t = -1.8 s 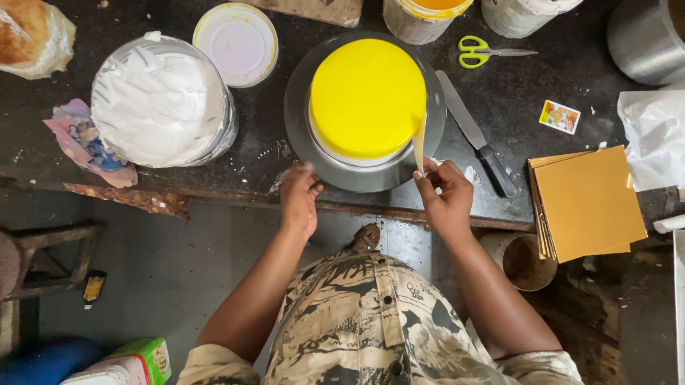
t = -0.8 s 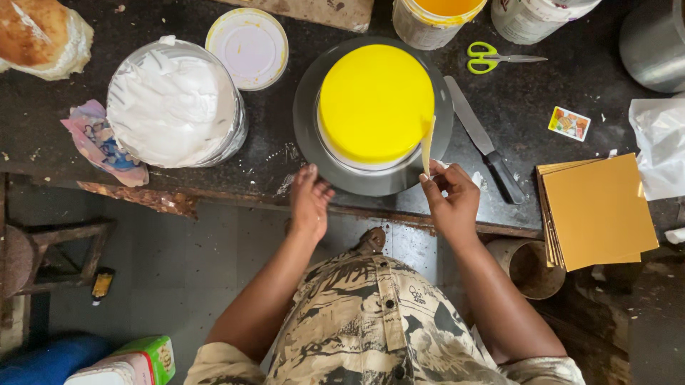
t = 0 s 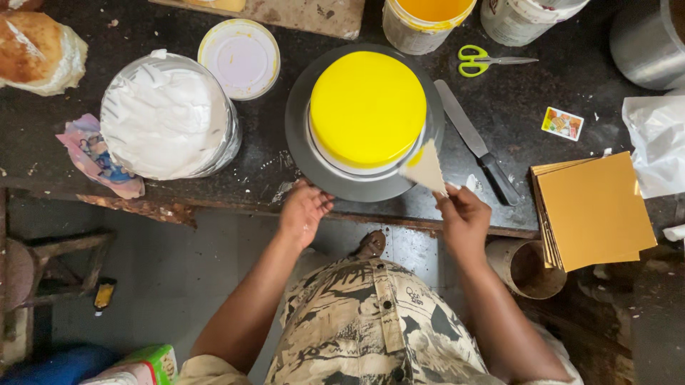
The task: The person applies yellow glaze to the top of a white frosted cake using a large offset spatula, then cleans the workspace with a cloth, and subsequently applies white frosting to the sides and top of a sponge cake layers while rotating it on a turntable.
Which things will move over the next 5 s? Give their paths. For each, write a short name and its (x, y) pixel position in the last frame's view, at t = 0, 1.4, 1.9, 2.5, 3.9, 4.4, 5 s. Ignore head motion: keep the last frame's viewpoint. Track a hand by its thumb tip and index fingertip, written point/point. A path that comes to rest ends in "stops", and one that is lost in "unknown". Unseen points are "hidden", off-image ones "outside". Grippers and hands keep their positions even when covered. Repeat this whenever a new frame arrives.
grey cake turntable: (364, 123) (296, 128) stops
white triangular scraper: (425, 168) (492, 102) stops
black-handled icing spatula: (474, 141) (543, 191) (643, 284) outside (176, 230) (399, 26) (357, 164)
square gold cake board: (595, 211) (595, 211) (596, 201) (549, 207) (221, 272) (245, 243) (235, 213)
left hand: (316, 191)/(317, 181) (386, 246)/(395, 237) (529, 250)/(581, 223) (524, 232)/(520, 230) (216, 320)/(205, 306) (239, 274)/(231, 262) (228, 240)/(223, 227)
right hand: (437, 195)/(436, 186) (512, 239)/(514, 236) (563, 317)/(593, 297) (637, 284)/(647, 267) (242, 252)/(195, 219) (391, 94)/(426, 26) (369, 185)/(376, 157)

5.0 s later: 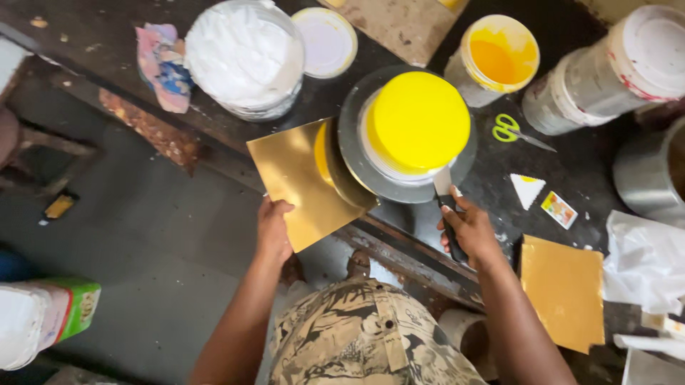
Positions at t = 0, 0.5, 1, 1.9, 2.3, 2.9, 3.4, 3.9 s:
yellow glazed cake: (420, 122) (402, 119) (371, 148) (258, 206) (273, 152) outside (410, 28) (419, 20)
black-handled icing spatula: (443, 186) (427, 182) (405, 197) (341, 232) (477, 252) (534, 294) (533, 327) (544, 290)
square gold cake board: (308, 182) (332, 180) (328, 178) (277, 210) (281, 175) (392, 34) (397, 53) (411, 41)
left hand: (290, 203)/(289, 189) (302, 191)/(306, 176) (291, 169)/(313, 166) (221, 223)/(244, 209) (211, 170)/(240, 158) (352, 26)/(371, 23) (370, 56)/(387, 61) (432, 55)/(412, 29)
right hand: (443, 209)/(452, 189) (432, 203)/(435, 178) (418, 224)/(415, 193) (360, 249)/(349, 225) (528, 280)/(504, 252) (549, 338)/(563, 311) (536, 362)/(554, 340) (489, 324)/(500, 311)

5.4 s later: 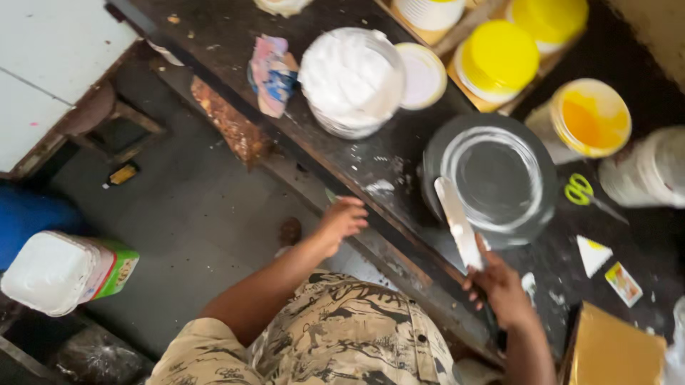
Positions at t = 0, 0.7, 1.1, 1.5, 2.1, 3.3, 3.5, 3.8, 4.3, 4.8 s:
black-handled icing spatula: (466, 241) outside (266, 111) (293, 58) (272, 39) (509, 251) (512, 255) (517, 337) (534, 377) (548, 379)
golden layered sponge cake: (283, 5) (283, 5) (283, 5) outside outside (532, 195) (530, 198) (540, 183) (542, 190) (542, 190)
round white plastic lid: (420, 76) (420, 76) (420, 76) (420, 76) (420, 76) (420, 76) (420, 76) (420, 76) (438, 93) (517, 69)
pink and blue cloth: (273, 75) (302, 78) (309, 88) stops
left hand: (357, 208)/(359, 201) (281, 119)/(287, 97) (223, 50)/(223, 37) (279, 5)/outside outside (502, 224)/(524, 196) (497, 223)/(523, 199) (509, 194)/(531, 151) (450, 130)/(450, 121) (528, 64)/(523, 69)
right hand: (470, 271)/(476, 241) outside (260, 111)/(265, 116) (292, 58)/(287, 62) (269, 36)/(267, 45) (510, 244)/(498, 255) (510, 249)/(504, 265) (525, 346)/(526, 357) outside outside

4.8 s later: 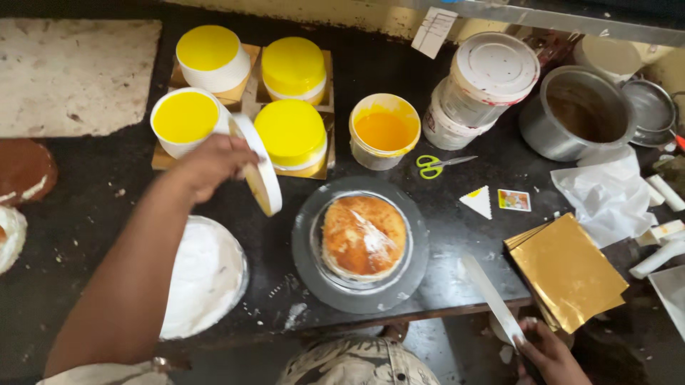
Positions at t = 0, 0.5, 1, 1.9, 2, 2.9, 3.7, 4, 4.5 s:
black-handled icing spatula: (503, 315) (520, 283) (508, 288) (484, 250) (477, 238) (221, 266) (271, 282) (260, 292) (258, 263)
round white plastic lid: (257, 164) (353, 134) (363, 128) (390, 60) stops
tub of yellow glaze: (383, 132) (383, 132) (369, 138) (390, 84) stops
metal bowl of white frosting: (193, 276) (193, 276) (193, 276) (193, 276) (193, 276) (193, 276) (192, 249) (198, 249) (192, 248)
left hand: (258, 158)/(260, 160) (317, 116)/(333, 111) (361, 134)/(327, 124) (389, 139)/(385, 114) (388, 152)/(379, 124) (157, 208)/(151, 182) (161, 240)/(160, 232) (156, 241)/(158, 239) (164, 246)/(167, 237)
right hand: (514, 337)/(515, 332) (534, 296)/(533, 294) (522, 301)/(520, 295) (492, 271)/(486, 262) (482, 254)/(479, 244) (254, 288)/(245, 284) (294, 287)/(288, 277) (278, 303)/(265, 294) (276, 265)/(267, 258)

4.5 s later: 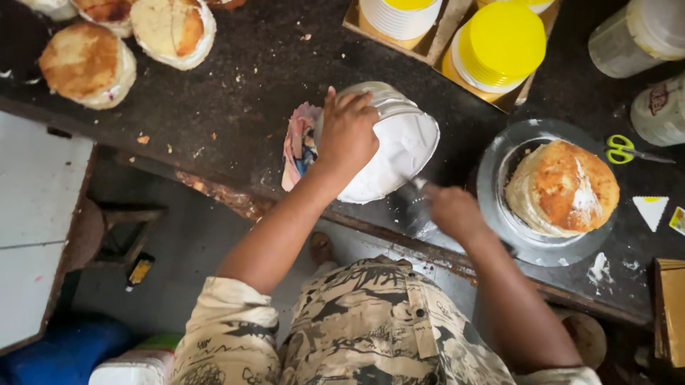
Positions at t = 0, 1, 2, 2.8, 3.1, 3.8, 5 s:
grey cake turntable: (546, 192) (546, 192) (546, 192) (545, 209) (558, 214) (550, 211) (550, 209)
black-handled icing spatula: (417, 186) (653, 270) (444, 261) outside outside (658, 274) (616, 271)
golden layered sponge cake: (564, 189) (564, 189) (564, 189) (563, 207) (579, 214) (571, 211) (575, 208)
metal bowl of white frosting: (381, 142) (379, 148) (384, 134) (399, 137) stops
left hand: (367, 129)/(373, 121) (369, 114)/(380, 107) (336, 113)/(348, 98) (483, 221)/(474, 212) (495, 229)/(473, 197) (486, 238)/(483, 228) (486, 235)/(483, 228)
right hand: (440, 198)/(427, 185) (642, 328)/(646, 314) (454, 277)/(441, 278) outside outside (666, 314)/(663, 304) (628, 313)/(627, 304)

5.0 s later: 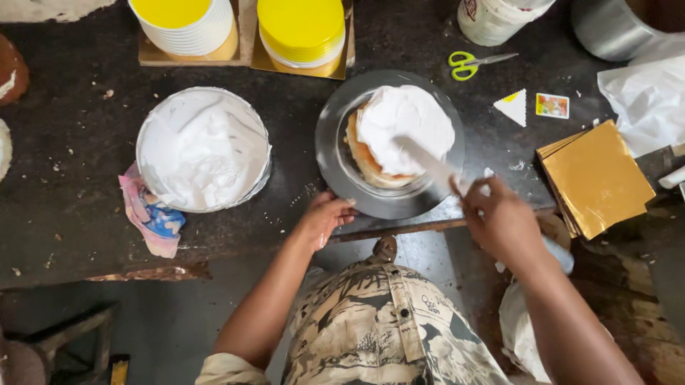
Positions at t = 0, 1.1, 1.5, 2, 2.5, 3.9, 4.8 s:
black-handled icing spatula: (449, 179) (443, 192) (465, 169) (449, 172) (477, 174) (440, 186) (476, 125)
left hand: (348, 194)/(347, 188) (346, 193)/(345, 191) (344, 192)/(344, 188) (347, 194)/(347, 193) (332, 114)/(329, 119) (343, 194)/(347, 188) (343, 200)/(345, 194)
right hand: (472, 212)/(469, 204) (456, 217)/(455, 211) (470, 209)/(472, 207) (462, 209)/(465, 201) (484, 200)/(488, 193) (459, 219)/(460, 209) (483, 153)/(484, 154)

